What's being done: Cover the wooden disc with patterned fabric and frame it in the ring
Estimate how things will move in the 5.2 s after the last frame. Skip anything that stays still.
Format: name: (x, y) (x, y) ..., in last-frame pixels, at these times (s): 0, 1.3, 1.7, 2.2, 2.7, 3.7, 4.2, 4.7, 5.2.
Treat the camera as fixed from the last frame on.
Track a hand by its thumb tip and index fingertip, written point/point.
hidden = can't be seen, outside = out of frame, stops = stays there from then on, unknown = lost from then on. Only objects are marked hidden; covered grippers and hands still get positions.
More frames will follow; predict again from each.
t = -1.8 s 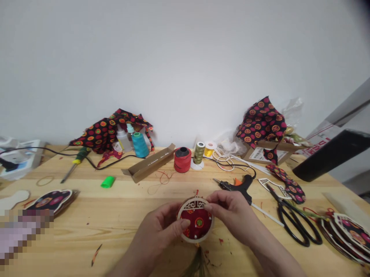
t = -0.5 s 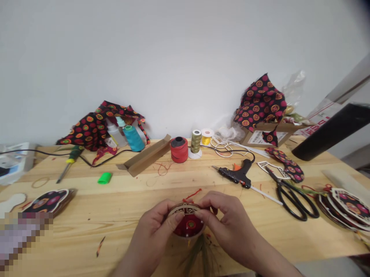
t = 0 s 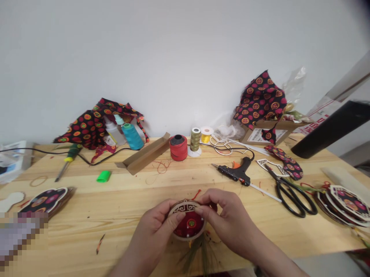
round wooden ornament with red fabric and tassel: (187, 220) (178, 218) (162, 217) (166, 216) (173, 183) (182, 198) (178, 184) (183, 193) (184, 196)
red cord loop: (197, 195) (197, 195) (197, 195) (197, 195) (197, 195) (213, 141) (196, 153) (197, 163) (185, 167)
left hand: (187, 210)/(192, 201) (178, 204)/(178, 202) (165, 203)/(164, 199) (167, 198)/(167, 198) (175, 171)/(175, 173) (183, 184)/(186, 185) (178, 172)/(181, 167) (183, 181)/(186, 181) (186, 184)/(189, 185)
right hand: (199, 207)/(194, 212) (189, 217)/(195, 235) (207, 189)/(202, 192) (191, 179)/(190, 186) (196, 154)/(195, 163) (201, 149)/(196, 154) (185, 164)/(196, 177) (194, 158)/(192, 162) (183, 177)/(182, 176)

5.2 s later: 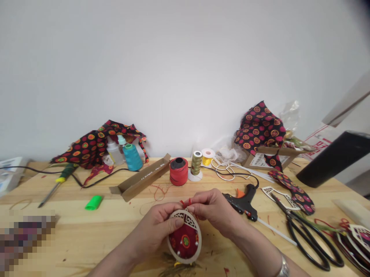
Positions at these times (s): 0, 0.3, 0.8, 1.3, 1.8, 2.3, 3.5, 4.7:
round wooden ornament with red fabric and tassel: (184, 236) (185, 238) (183, 232) (175, 234) (175, 260) (174, 266) (190, 229) (183, 215)
red cord loop: (188, 202) (187, 203) (196, 204) (189, 209) hidden hidden (180, 209) (190, 243)
left hand: (187, 219)/(190, 219) (187, 221)/(190, 220) (186, 214)/(190, 210) (178, 214)/(180, 218) (182, 245)/(182, 247) (187, 251)/(186, 258) (187, 231)/(197, 225) (185, 212)/(189, 201)
right hand: (184, 210)/(183, 209) (182, 211)/(184, 209) (193, 189)/(195, 197) (189, 205)/(180, 194) (185, 255)/(171, 231) (183, 251)/(176, 241) (190, 219)/(192, 222) (193, 203)/(197, 208)

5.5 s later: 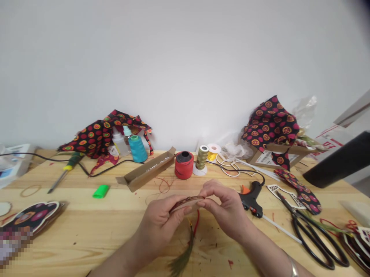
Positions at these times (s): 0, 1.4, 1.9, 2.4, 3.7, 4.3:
round wooden ornament with red fabric and tassel: (187, 205) (189, 210) (189, 209) (189, 209) (193, 231) (181, 209)
red cord loop: (197, 222) hidden hidden hidden (208, 201) (211, 196)
left hand: (189, 206)/(199, 199) (191, 208)/(194, 190) (192, 205)/(194, 191) (192, 203)/(196, 196) (192, 222)/(200, 214) (184, 204)/(188, 198)
right hand: (198, 200)/(200, 202) (196, 198)/(202, 204) (196, 198)/(201, 203) (195, 198)/(199, 204) (207, 182)/(204, 187) (217, 176)/(213, 178)

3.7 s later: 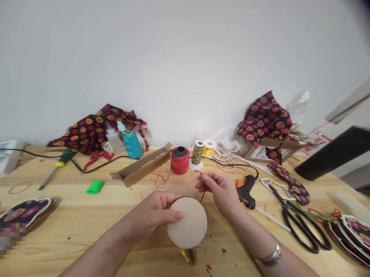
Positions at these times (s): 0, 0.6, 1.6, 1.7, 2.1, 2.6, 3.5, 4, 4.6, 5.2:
round wooden ornament with red fabric and tassel: (187, 222) (176, 202) (176, 199) (176, 199) (176, 200) (175, 198) (175, 210) (177, 220) (179, 212) (180, 201)
red cord loop: (203, 194) (205, 189) (203, 196) (203, 196) (203, 196) (203, 196) (193, 185) (191, 185) (199, 193) (191, 194)
left hand: (186, 213)/(194, 207) (178, 197)/(183, 191) (178, 195)/(184, 188) (178, 194)/(184, 187) (177, 195)/(184, 188) (175, 194)/(182, 187) (176, 204)/(186, 197) (179, 215)/(188, 214) (182, 206)/(193, 197) (184, 195)/(189, 192)
right hand: (201, 175)/(198, 181) (211, 169)/(207, 172) unknown

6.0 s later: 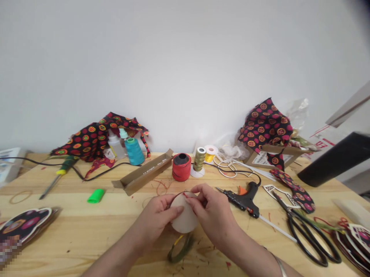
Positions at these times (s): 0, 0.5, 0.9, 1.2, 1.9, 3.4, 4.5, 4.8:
red cord loop: (188, 197) (191, 206) (190, 201) (189, 207) (189, 213) (195, 211) (186, 211) (184, 210)
left hand: (188, 206)/(194, 203) (188, 205)/(193, 203) (189, 207)/(194, 204) (190, 207)/(194, 208) (194, 206)/(197, 209) (181, 208)/(189, 184) (178, 209)/(189, 191) (178, 209)/(190, 193)
right hand: (190, 198)/(189, 195) (197, 199)/(188, 198) (194, 197)/(191, 203) (193, 198)/(188, 202) (194, 198)/(190, 208) (192, 194)/(204, 209) (190, 193)/(201, 207) (191, 190)/(194, 208)

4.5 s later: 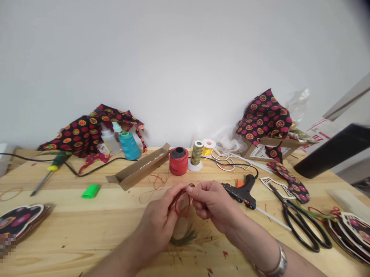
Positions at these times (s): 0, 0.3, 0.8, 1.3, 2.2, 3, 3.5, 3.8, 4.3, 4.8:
red cord loop: (182, 205) (180, 204) (174, 200) (176, 206) stops
left hand: (175, 203)/(185, 185) (175, 203)/(187, 186) (180, 200)/(181, 183) (180, 204)/(184, 189) (180, 205)/(184, 188) (181, 206)/(183, 190) stops
right hand: (186, 187)/(198, 200) (187, 184)/(190, 201) (191, 190)/(187, 177) (193, 190)/(193, 195) (193, 191)/(195, 196) (193, 190)/(195, 196) (193, 191)/(193, 193) (194, 190)/(194, 196) (193, 189)/(187, 191) (191, 191)/(188, 192)

